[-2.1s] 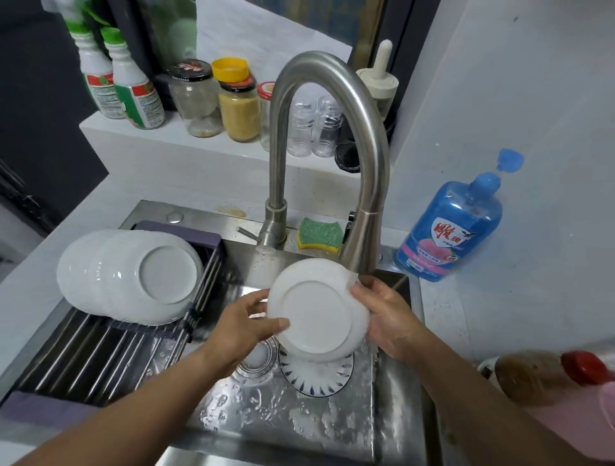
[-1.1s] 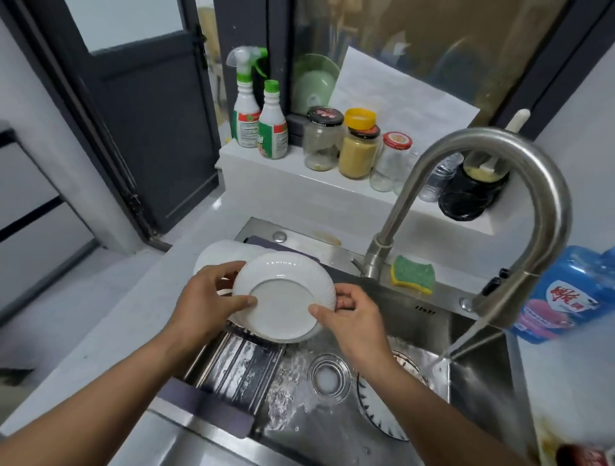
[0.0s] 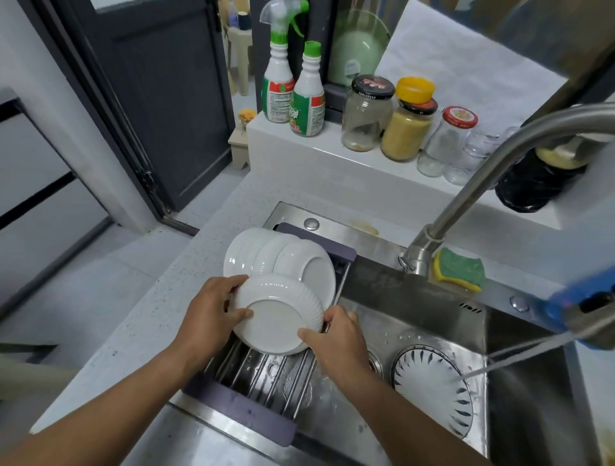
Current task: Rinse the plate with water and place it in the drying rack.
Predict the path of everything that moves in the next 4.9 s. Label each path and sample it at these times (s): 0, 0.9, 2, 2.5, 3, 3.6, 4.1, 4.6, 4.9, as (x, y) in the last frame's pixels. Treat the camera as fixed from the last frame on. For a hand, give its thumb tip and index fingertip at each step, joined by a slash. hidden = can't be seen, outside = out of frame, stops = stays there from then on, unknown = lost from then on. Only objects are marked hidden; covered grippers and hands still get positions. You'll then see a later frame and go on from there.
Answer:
white plate with blue petal pattern: (431, 393) (431, 393) (432, 393) (448, 380) (471, 367) (472, 356) (473, 363) stops
left hand: (250, 312)/(246, 276) (401, 369)/(407, 367) (409, 405)/(395, 387) (416, 390)/(415, 368) (464, 392)/(463, 368) (487, 407)/(480, 387) (465, 358)/(456, 351) (471, 382)/(470, 360) (475, 352)/(465, 334)
right hand: (300, 328)/(321, 320) (461, 392)/(459, 391) (468, 442)/(475, 433) (479, 403)/(476, 401) (511, 385)/(499, 384) (514, 377)/(500, 378) (515, 350)/(505, 359) (526, 346)/(516, 355) (512, 346)/(500, 360)

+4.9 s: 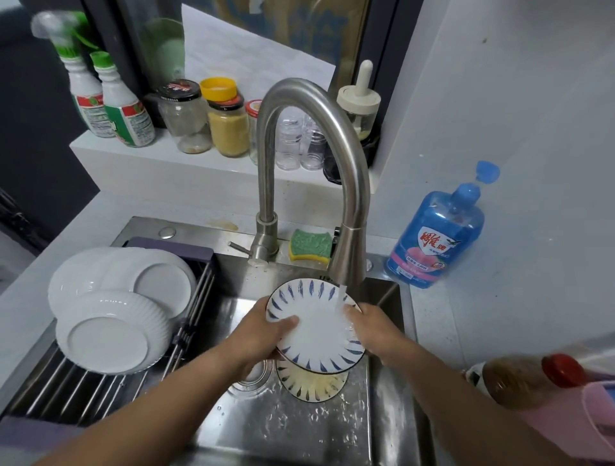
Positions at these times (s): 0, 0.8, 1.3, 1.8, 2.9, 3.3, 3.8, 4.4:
white plate with blue petal pattern: (316, 326) (320, 333) (309, 319) (318, 323) (301, 306) (309, 323) (311, 319) (317, 323)
left hand: (297, 317)/(294, 303) (317, 343)/(320, 327) (300, 327)/(301, 313) (306, 335)/(314, 307) (301, 321)/(297, 299) (289, 330)/(297, 309) (301, 343)/(305, 312) (299, 337)/(300, 310)
right hand: (343, 303)/(341, 318) (333, 281)/(332, 291) (350, 290)/(349, 298) (346, 284)/(342, 294) (347, 289)/(328, 304) (334, 290)/(328, 298) (333, 279)/(333, 288) (342, 282)/(340, 286)

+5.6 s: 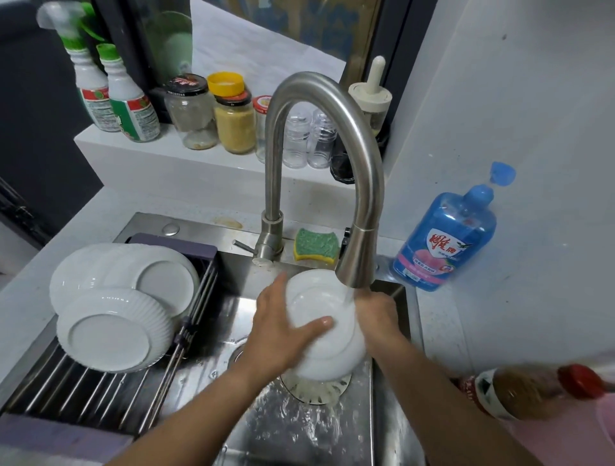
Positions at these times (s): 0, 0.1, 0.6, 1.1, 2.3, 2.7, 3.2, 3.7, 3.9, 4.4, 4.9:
white plate with blue petal pattern: (322, 325) (321, 326) (318, 335) (313, 349) (313, 341) (316, 326) (304, 314) (294, 324) (269, 323) (202, 294) (126, 320)
left hand: (332, 318)/(296, 271) (346, 315)/(301, 266) (291, 267)/(299, 302) (294, 277)/(297, 312) (287, 347)/(290, 327) (302, 344)/(301, 328) (275, 330)/(277, 301) (259, 340)/(261, 334) (229, 325)/(235, 316) (147, 285)/(153, 270) (59, 307)/(67, 291)
right hand: (358, 283)/(356, 306) (358, 288)/(354, 306) (371, 288)/(360, 317) (325, 282)/(330, 310) (352, 330)/(354, 318) (360, 310)/(357, 316) (339, 325)/(334, 333) (333, 329)/(321, 336) (311, 317)/(298, 314) (224, 295)/(244, 272) (138, 329)/(176, 297)

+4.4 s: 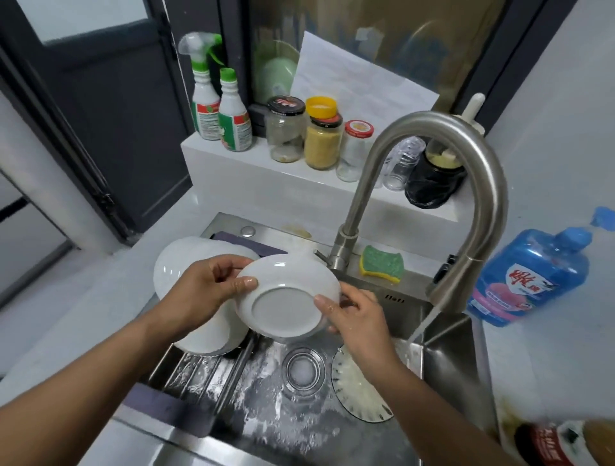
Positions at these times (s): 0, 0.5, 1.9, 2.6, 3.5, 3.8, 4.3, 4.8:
white plate with blue petal pattern: (286, 296) (217, 309) (207, 326) (200, 327) stops
white plate with blue petal pattern: (368, 382) (368, 382) (368, 382) (368, 382) (368, 379) (371, 382) (376, 355) (371, 346)
left hand: (254, 281)/(260, 269) (180, 290)/(186, 277) (197, 311)/(207, 288) (334, 359)/(338, 360) (345, 370)/(349, 363) (340, 378)/(349, 366) (341, 363)/(347, 338) (339, 362)/(341, 334)
right hand: (316, 300)/(331, 282) (238, 319)/(269, 296) (223, 327)/(248, 316) (375, 374)/(370, 366) (398, 408)/(400, 400) (407, 410)/(403, 398) (422, 372)/(416, 363) (407, 344)/(402, 340)

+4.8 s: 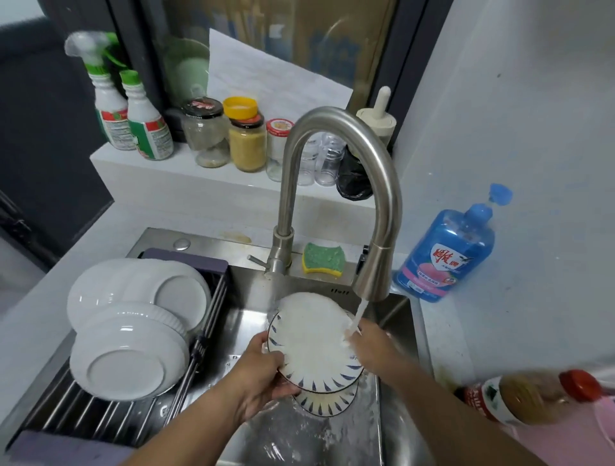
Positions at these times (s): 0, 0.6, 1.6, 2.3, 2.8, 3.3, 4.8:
white plate with blue petal pattern: (316, 343) (328, 344) (326, 358) (329, 341) (323, 328) (323, 340) (330, 334)
left hand: (284, 366)/(285, 336) (295, 375)/(306, 332) (330, 347)/(328, 352) (309, 327)/(315, 327) (314, 309)/(320, 313) (300, 321)/(308, 319) (278, 274)/(291, 294)
right hand: (351, 334)/(348, 331) (366, 322)/(362, 325) (328, 299)/(324, 310) (347, 292)/(354, 294) unknown

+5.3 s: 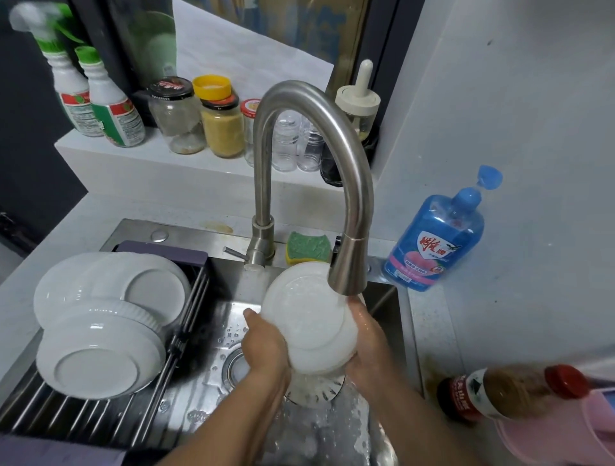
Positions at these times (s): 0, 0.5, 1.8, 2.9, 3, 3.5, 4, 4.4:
white plate with blue petal pattern: (309, 318) (292, 337) (301, 334) (298, 334) (299, 332) (300, 328) (298, 327) (301, 340)
left hand: (249, 305)/(277, 319) (264, 292)/(292, 331) (273, 320)/(279, 319) (266, 312)/(280, 315) (269, 318)/(277, 315) (288, 345)/(282, 325) (277, 347)/(274, 324) (278, 323)/(273, 303)
right hand: (342, 295)/(332, 301) (295, 366)/(291, 350) (342, 311)/(344, 315) (306, 358)/(295, 349) (318, 345)/(311, 341) (335, 330)/(349, 309) (324, 328)/(325, 340) (330, 326)/(325, 334)

